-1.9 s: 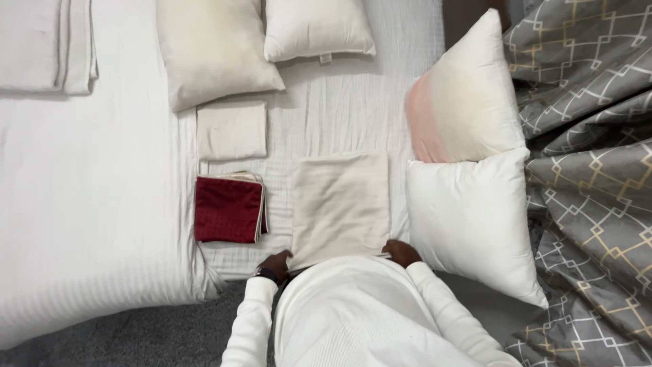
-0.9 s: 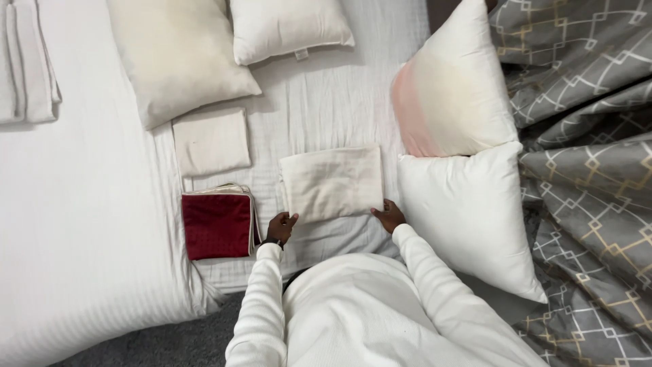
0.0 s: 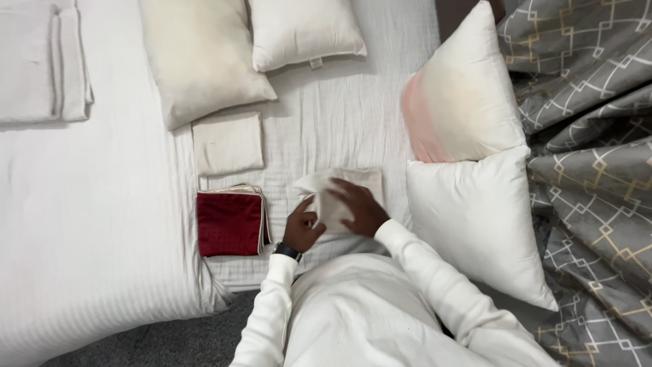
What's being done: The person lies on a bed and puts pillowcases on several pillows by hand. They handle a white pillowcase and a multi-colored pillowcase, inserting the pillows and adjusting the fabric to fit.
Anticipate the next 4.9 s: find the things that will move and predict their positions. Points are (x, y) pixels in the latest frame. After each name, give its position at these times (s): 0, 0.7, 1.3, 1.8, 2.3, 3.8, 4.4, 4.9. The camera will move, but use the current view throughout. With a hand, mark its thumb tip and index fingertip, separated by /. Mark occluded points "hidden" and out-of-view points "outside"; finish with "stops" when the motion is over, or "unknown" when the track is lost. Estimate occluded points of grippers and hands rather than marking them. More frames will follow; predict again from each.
off-white pillowcase: (340, 198) (297, 232) (333, 218) (333, 212) (335, 212) (331, 237) (269, 192) (232, 155)
left hand: (319, 225)/(310, 219) (260, 217)/(258, 206) (307, 260)/(306, 254) (310, 217)/(299, 204) (324, 243)/(312, 230) (319, 258)/(305, 253) (252, 201)/(246, 190) (285, 265)/(265, 254)
right hand: (342, 220)/(330, 191) (335, 194)/(329, 188) (372, 244)/(366, 238) (377, 203)/(378, 189) (366, 233)/(377, 219) (361, 237)/(375, 229) (308, 195)/(315, 181) (375, 240)/(382, 220)

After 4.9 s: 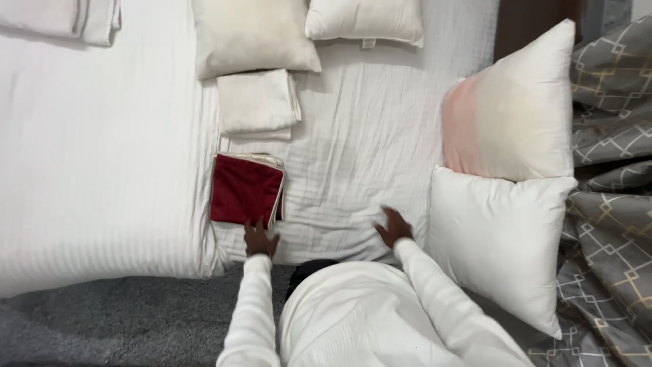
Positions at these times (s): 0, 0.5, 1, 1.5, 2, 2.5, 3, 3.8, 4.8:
red, green and cream satin pillowcase: (248, 191) (258, 193) (262, 204) (261, 222) (353, 254) (420, 297) (420, 321) (431, 258) (408, 267)
white and pink square pillow: (496, 242) (496, 242) (506, 244) (438, 239) (421, 223) (437, 216) stops
left hand: (277, 230)/(258, 215) (268, 214)/(257, 217) (263, 217)/(267, 219) (255, 204)/(258, 207) (290, 181)/(295, 187) (308, 184)/(316, 192) (315, 187)/(330, 183) (351, 211)/(351, 199) (305, 176)/(304, 180)
right hand: (374, 224)/(384, 206) (456, 250)/(454, 238) (525, 217)/(565, 224) (443, 227)/(456, 197) (379, 218)/(389, 188) (369, 212)/(375, 176) (351, 222)/(349, 187) (387, 185)/(384, 167) (391, 180)/(391, 179)

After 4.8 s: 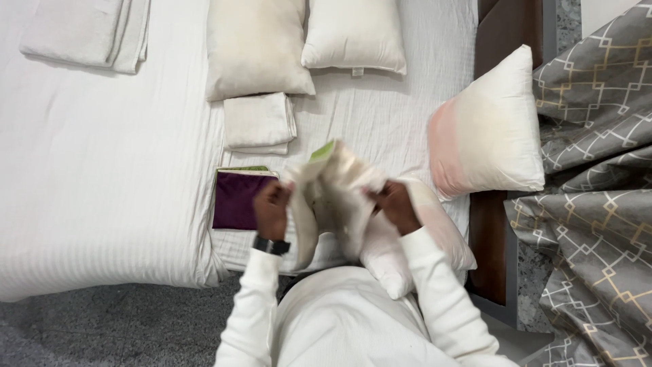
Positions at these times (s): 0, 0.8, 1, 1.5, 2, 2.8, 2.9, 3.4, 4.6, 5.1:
red, green and cream satin pillowcase: (331, 199) (310, 185) (312, 182) (311, 186) (310, 192) (319, 192) (321, 192) (324, 191) stops
left hand: (289, 184)/(289, 188) (330, 213)/(321, 197) (341, 222)/(335, 209) (338, 219)/(335, 221) (339, 203)/(341, 206) (351, 204)/(347, 205) (354, 203)/(348, 202) (351, 200)/(349, 198) (351, 203)/(353, 206) (356, 211)/(357, 212)
right hand: (364, 188)/(366, 189) (355, 230)/(359, 208) (353, 231)/(357, 208) (351, 230)/(354, 208) (345, 205)/(345, 196) (360, 205)/(358, 201) (361, 205)/(359, 201) (358, 208)/(357, 196) (360, 206)/(360, 199) (360, 208)/(365, 198)

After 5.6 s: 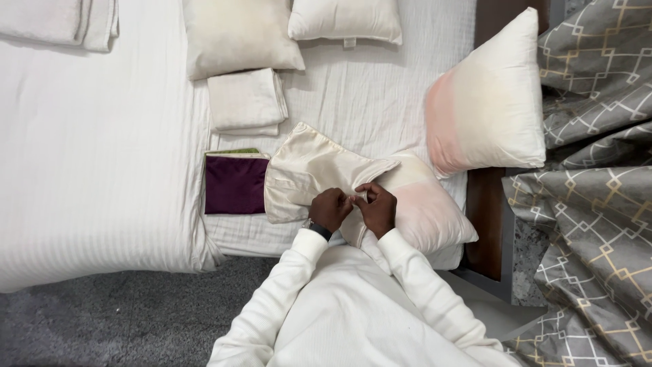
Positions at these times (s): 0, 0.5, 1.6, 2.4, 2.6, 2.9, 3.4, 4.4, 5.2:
red, green and cream satin pillowcase: (320, 176) (341, 195) (355, 190) (279, 171) (277, 171) (277, 166) (288, 176) (306, 192) (308, 142)
white and pink square pillow: (415, 209) (415, 209) (415, 209) (415, 209) (415, 209) (402, 175) (446, 213) (405, 245) (423, 277)
left hand: (353, 200)/(341, 202) (279, 193)/(274, 194) (301, 186)/(298, 183) (286, 191)/(274, 170) (272, 189)/(268, 173) (248, 176)/(235, 158) (256, 171)/(252, 162) (283, 198)/(275, 203) (316, 158)/(307, 148)
right hand: (352, 198)/(357, 192) (385, 187)/(396, 192) (330, 207)/(333, 207) (351, 216)/(358, 186) (344, 229)/(355, 185) (363, 225)/(369, 182) (447, 247)/(471, 213) (424, 253)/(424, 247) (415, 264)/(418, 262)

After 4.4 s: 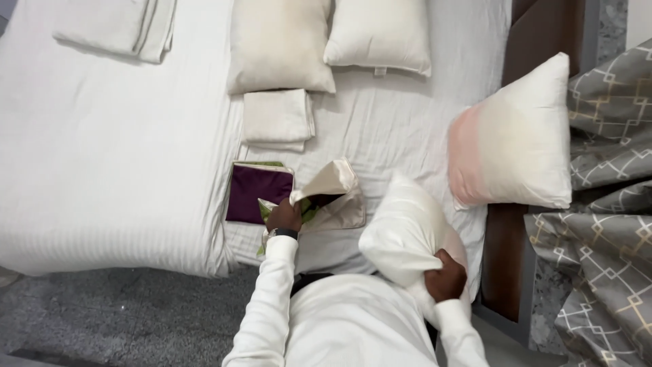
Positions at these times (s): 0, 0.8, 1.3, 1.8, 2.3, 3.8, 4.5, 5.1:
red, green and cream satin pillowcase: (322, 200) (327, 150) (353, 192) (348, 181) (345, 173) (336, 193) (355, 186) (369, 202)
white and pink square pillow: (411, 242) (408, 245) (415, 244) (407, 228) (399, 223) (359, 254) (378, 247) (402, 267)
left hand: (300, 203)/(292, 207) (335, 165)/(327, 156) (371, 228)/(363, 214) (376, 210)/(365, 180) (370, 198)/(375, 177) (307, 233)/(303, 223) (349, 236)/(333, 219) (365, 250)/(354, 242)
right hand: (432, 268)/(432, 263) (421, 272)/(423, 269) (435, 263)/(439, 264) (391, 230)/(402, 207) (348, 229)/(368, 195) (397, 236)/(411, 239) (417, 235)/(415, 222) (377, 243)/(372, 232)

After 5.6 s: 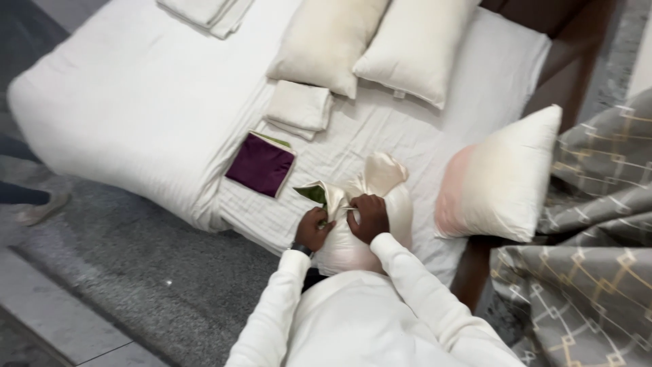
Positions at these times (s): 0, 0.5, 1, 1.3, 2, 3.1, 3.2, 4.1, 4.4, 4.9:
red, green and cream satin pillowcase: (354, 186) (354, 188) (315, 184) (317, 177) (327, 164) (333, 165) (335, 165) (344, 162) (349, 162) (354, 158)
white and pink square pillow: (365, 231) (366, 228) (351, 219) (350, 215) (336, 226) (348, 230) (350, 231) (351, 219) (353, 219) (357, 219)
left hand: (335, 223)/(328, 220) (334, 227)/(329, 224) (303, 252)/(301, 243) (338, 243)/(311, 219) (321, 178)/(301, 159) (317, 179)/(317, 173) (321, 178)/(317, 170) (316, 183)/(316, 179) (321, 186)/(319, 175) (327, 187)/(322, 172)
right hand: (348, 213)/(352, 204) (352, 207)/(353, 203) (417, 208)/(426, 207) (397, 206)/(401, 215) (329, 251)/(342, 243) (346, 195)/(349, 182) (350, 195)/(352, 185) (346, 248)/(336, 211) (352, 245)/(343, 209) (359, 242)/(355, 206)

